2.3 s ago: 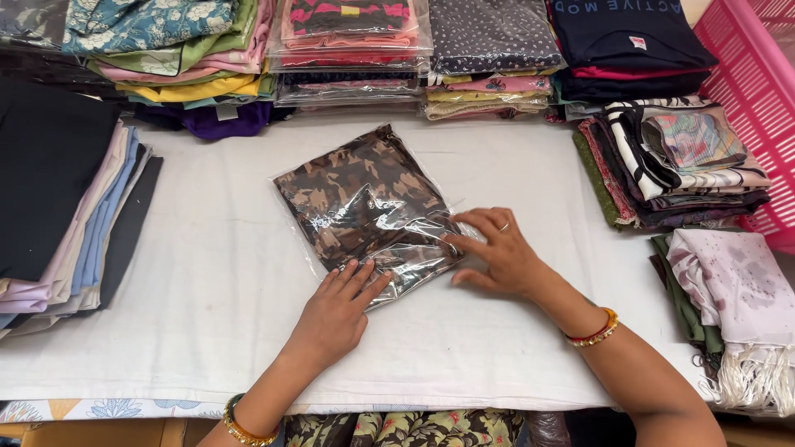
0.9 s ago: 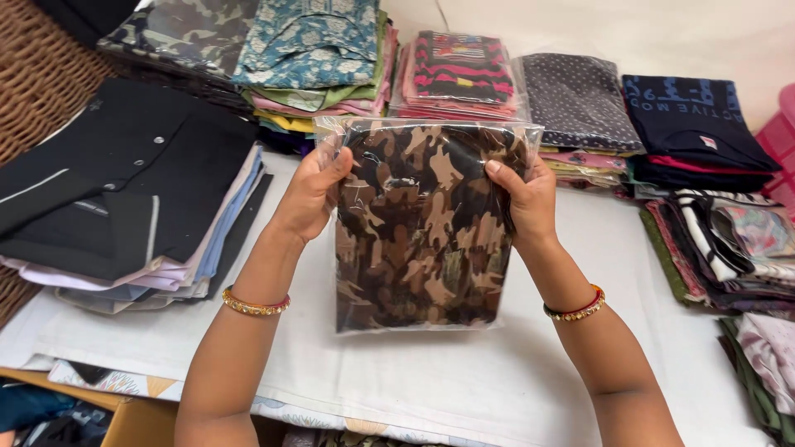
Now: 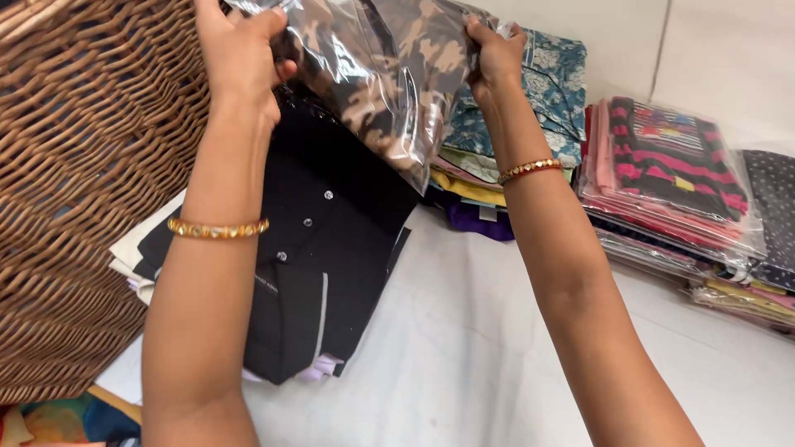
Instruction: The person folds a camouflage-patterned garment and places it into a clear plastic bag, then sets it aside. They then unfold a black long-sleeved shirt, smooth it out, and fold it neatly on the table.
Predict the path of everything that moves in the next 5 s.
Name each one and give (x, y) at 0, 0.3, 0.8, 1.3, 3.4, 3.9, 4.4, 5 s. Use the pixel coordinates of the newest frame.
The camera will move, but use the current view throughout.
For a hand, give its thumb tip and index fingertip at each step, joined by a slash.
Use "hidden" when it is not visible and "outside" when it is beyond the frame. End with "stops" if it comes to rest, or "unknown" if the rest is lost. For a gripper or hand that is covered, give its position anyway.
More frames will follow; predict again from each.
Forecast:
brown camouflage garment in clear plastic bag: (379, 68) (377, 83) (371, 83) (354, 65) (527, 71) stops
black shirt with round logo: hidden hidden hidden hidden hidden outside (624, 376) (626, 384)
left hand: (275, 9)/outside (289, 55)/(284, 52) (301, 63)/(303, 71) (311, 80)/(301, 53) unknown
right hand: (477, 14)/(502, 10) (453, 66)/(478, 46) (384, 124)/(399, 47) (389, 81)/(379, 57) unknown

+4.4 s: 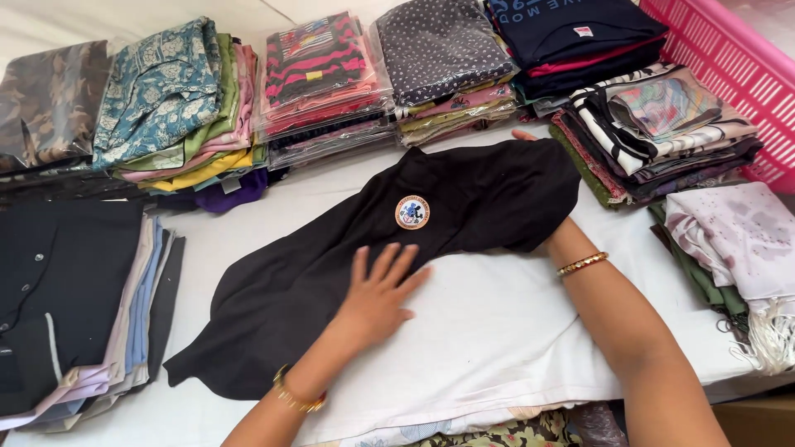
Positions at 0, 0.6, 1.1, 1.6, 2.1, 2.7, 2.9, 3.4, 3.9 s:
black shirt with round logo: (379, 242) (370, 249) (397, 209) (404, 198) (375, 185) (367, 215) (357, 220) (353, 227) (377, 195)
left hand: (411, 313)/(427, 265) (236, 269)/(238, 269) (352, 255)/(341, 219) (251, 198)/(250, 194) (184, 96)/(161, 76) (383, 297)/(391, 282) (371, 279)/(378, 269) (376, 292)/(374, 282) (321, 140)/(293, 123)
right hand: (522, 154)/(517, 139) (472, 195)/(474, 175) (501, 160)/(505, 133) (535, 164)/(519, 97) (610, 87)/(632, 37) (468, 277)/(421, 245) (459, 243)/(446, 236) (452, 279)/(438, 243) (534, 206)/(518, 191)

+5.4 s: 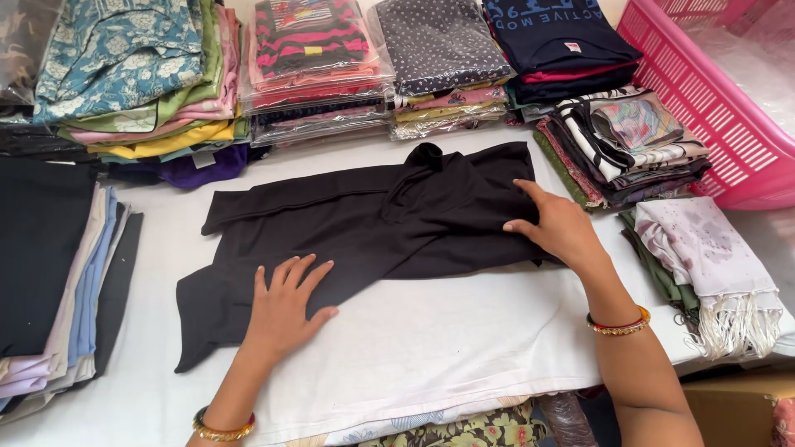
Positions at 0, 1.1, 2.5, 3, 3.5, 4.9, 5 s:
black shirt with round logo: (366, 236) (379, 245) (383, 213) (357, 143) (370, 188) (401, 258) (401, 258)
left hand: (335, 314)/(324, 260) (164, 281)/(209, 264) unknown
right hand: (506, 228)/(518, 182) (582, 244)/(573, 208) outside outside (641, 188)/(645, 175) (618, 253)/(617, 239) (589, 196)/(588, 186)

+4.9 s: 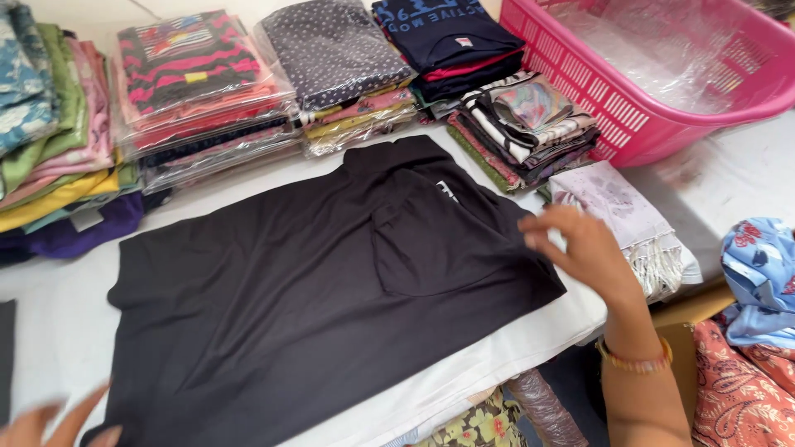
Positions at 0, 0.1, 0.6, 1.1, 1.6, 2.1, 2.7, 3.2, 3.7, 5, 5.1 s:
black shirt with round logo: (317, 298) (317, 298) (345, 282) (332, 274) (346, 313) (341, 306) (307, 255) (302, 258) (289, 265) (328, 240) (340, 243)
right hand: (523, 240)/(520, 227) (488, 191)/(486, 182) (412, 149)/(418, 128) (444, 109)/(444, 99) (542, 219)/(519, 217) (458, 186)/(459, 168) (422, 180)/(417, 147) (440, 192)/(436, 174) (400, 205)/(395, 184) (408, 169)/(398, 154) (396, 162)/(393, 141)

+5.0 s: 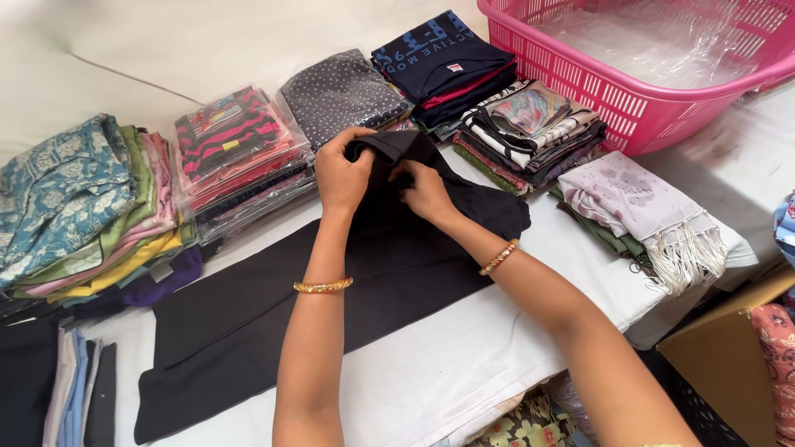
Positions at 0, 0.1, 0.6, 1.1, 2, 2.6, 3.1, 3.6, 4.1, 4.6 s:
black shirt with round logo: (335, 273) (349, 274) (319, 289) (318, 294) (341, 289) (341, 283) (348, 303) (328, 296) (325, 296) (332, 292)
left hand: (368, 146)/(371, 133) (372, 151)/(375, 139) (429, 207)/(419, 201) (462, 263)/(459, 249) outside/(155, 413) (144, 370)/(122, 368) (155, 345)/(122, 336) (114, 319)/(87, 327) (137, 294)/(121, 288) (160, 320)/(159, 319)
right hand: (406, 196)/(395, 183) (395, 190)/(390, 172) (474, 223)/(469, 204) (487, 221)/(466, 217) (498, 267)/(471, 257) (421, 251)/(402, 223) (412, 262)/(402, 232) (428, 189)/(430, 161) (417, 186)/(409, 165) (362, 272)/(343, 243)

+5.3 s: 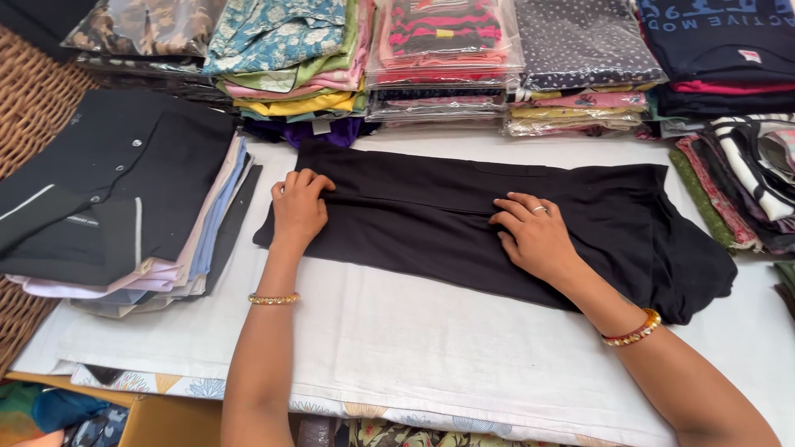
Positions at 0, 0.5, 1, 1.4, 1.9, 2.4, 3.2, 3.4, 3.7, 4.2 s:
black shirt with round logo: (478, 226) (485, 227) (488, 230) (491, 225) (495, 226) (521, 236) (521, 223) (525, 221) (518, 225) (518, 222)
left hand: (323, 201)/(329, 191) (360, 206)/(367, 190) (390, 205)/(360, 195) (283, 186)/(270, 185) (318, 173)/(308, 165) (444, 215)/(431, 181) (373, 225)/(346, 185) (372, 244)/(351, 201) (374, 262)/(373, 229) (337, 249)/(344, 225)
right hand: (500, 235)/(492, 222) (508, 232)/(503, 197) (508, 233)/(505, 197) (509, 237)/(497, 228) (510, 235)/(501, 230) (526, 211)/(517, 206) (435, 180)/(429, 169) (386, 151)/(383, 135) (373, 164)/(371, 141) (375, 162)/(358, 139)

